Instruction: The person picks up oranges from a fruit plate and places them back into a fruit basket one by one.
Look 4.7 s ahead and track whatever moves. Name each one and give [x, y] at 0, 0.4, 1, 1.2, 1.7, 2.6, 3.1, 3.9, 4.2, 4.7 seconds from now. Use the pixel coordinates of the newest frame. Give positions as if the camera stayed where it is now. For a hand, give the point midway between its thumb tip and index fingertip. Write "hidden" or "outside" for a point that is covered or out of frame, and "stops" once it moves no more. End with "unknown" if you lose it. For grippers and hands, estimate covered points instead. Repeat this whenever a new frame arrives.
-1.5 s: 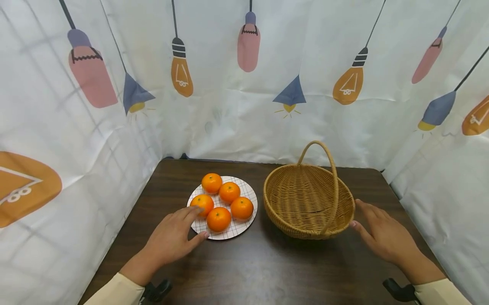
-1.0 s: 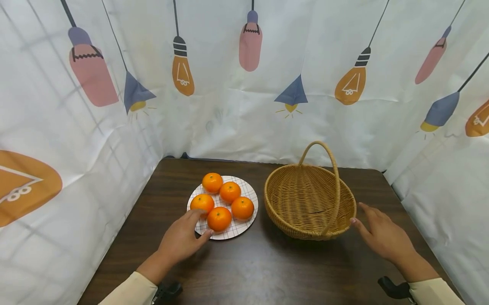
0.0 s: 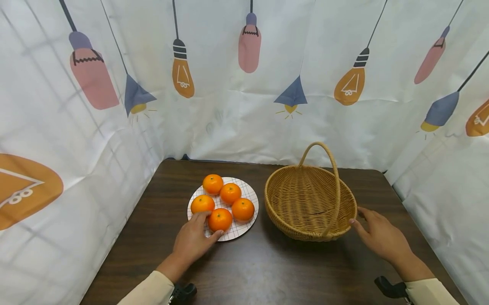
orange: [220, 220] [221, 220] [221, 222] [221, 223] [227, 217] [243, 203] [252, 200] [269, 194] [276, 194] [283, 198]
left hand: [207, 225] [209, 224] [209, 226] [210, 226] [217, 220] [232, 207] [242, 202] [260, 195] [268, 194] [275, 198]

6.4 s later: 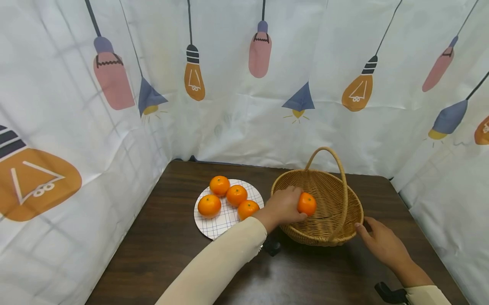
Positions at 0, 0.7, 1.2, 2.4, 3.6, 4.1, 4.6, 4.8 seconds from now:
orange: [305, 204] [305, 212] [306, 216] [304, 215] [308, 211] stops
left hand: [298, 206] [299, 213] [298, 217] [299, 213] [240, 203] [220, 203] [200, 204] [197, 204]

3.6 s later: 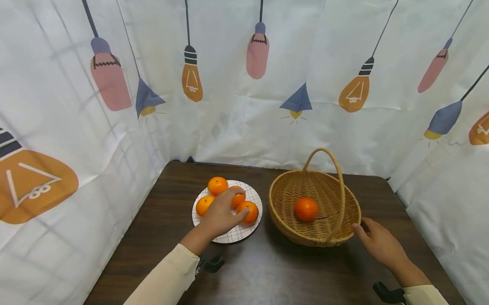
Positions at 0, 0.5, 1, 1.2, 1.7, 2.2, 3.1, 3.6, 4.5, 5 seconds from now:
orange: [206, 207] [206, 207] [206, 207] [206, 207] [208, 207] [208, 207] [218, 200] [227, 199] [252, 195] [257, 195]
left hand: [239, 203] [218, 204] [198, 205] [196, 206] [197, 207] [198, 208] [209, 201] [219, 200] [244, 196] [249, 194]

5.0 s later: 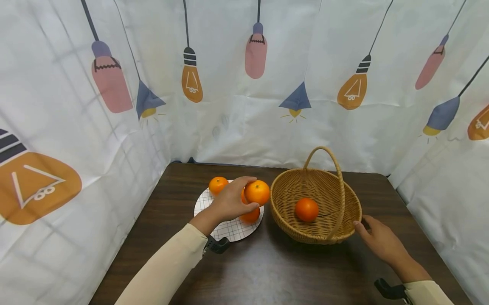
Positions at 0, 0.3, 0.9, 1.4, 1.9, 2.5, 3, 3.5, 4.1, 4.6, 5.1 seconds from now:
orange: [258, 193] [261, 192] [268, 191] [277, 191] [283, 193] [287, 201] [288, 203] [293, 214] [319, 217] stops
left hand: [250, 193] [254, 193] [262, 191] [271, 191] [279, 193] [284, 202] [284, 204] [284, 206] [284, 206] [283, 205] [271, 201]

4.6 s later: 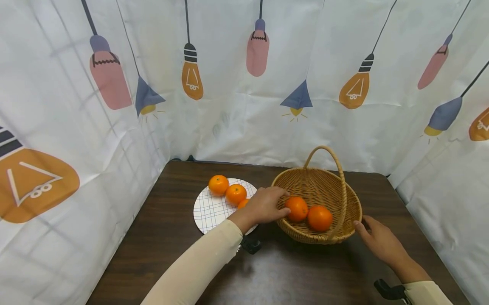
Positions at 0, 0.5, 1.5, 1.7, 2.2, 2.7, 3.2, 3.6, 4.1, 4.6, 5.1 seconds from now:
orange: [245, 207] [245, 207] [245, 207] [254, 209] [252, 210] [251, 212] [252, 212] [252, 213] [254, 209] [254, 201] [255, 197]
left hand: [284, 204] [272, 200] [244, 210] [243, 211] [242, 212] [243, 214] [243, 214] [243, 214] [244, 210] [245, 203] [246, 197]

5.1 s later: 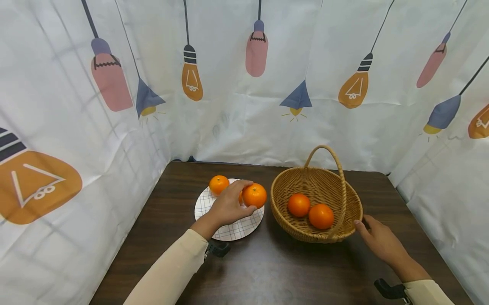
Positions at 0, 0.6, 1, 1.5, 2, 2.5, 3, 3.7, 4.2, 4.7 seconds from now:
orange: [254, 196] [263, 192] [270, 190] [276, 192] [283, 193] [287, 199] [289, 204] [289, 207] [290, 208] [302, 218]
left hand: [247, 197] [255, 193] [263, 192] [271, 192] [277, 194] [281, 199] [284, 204] [286, 206] [286, 208] [284, 212]

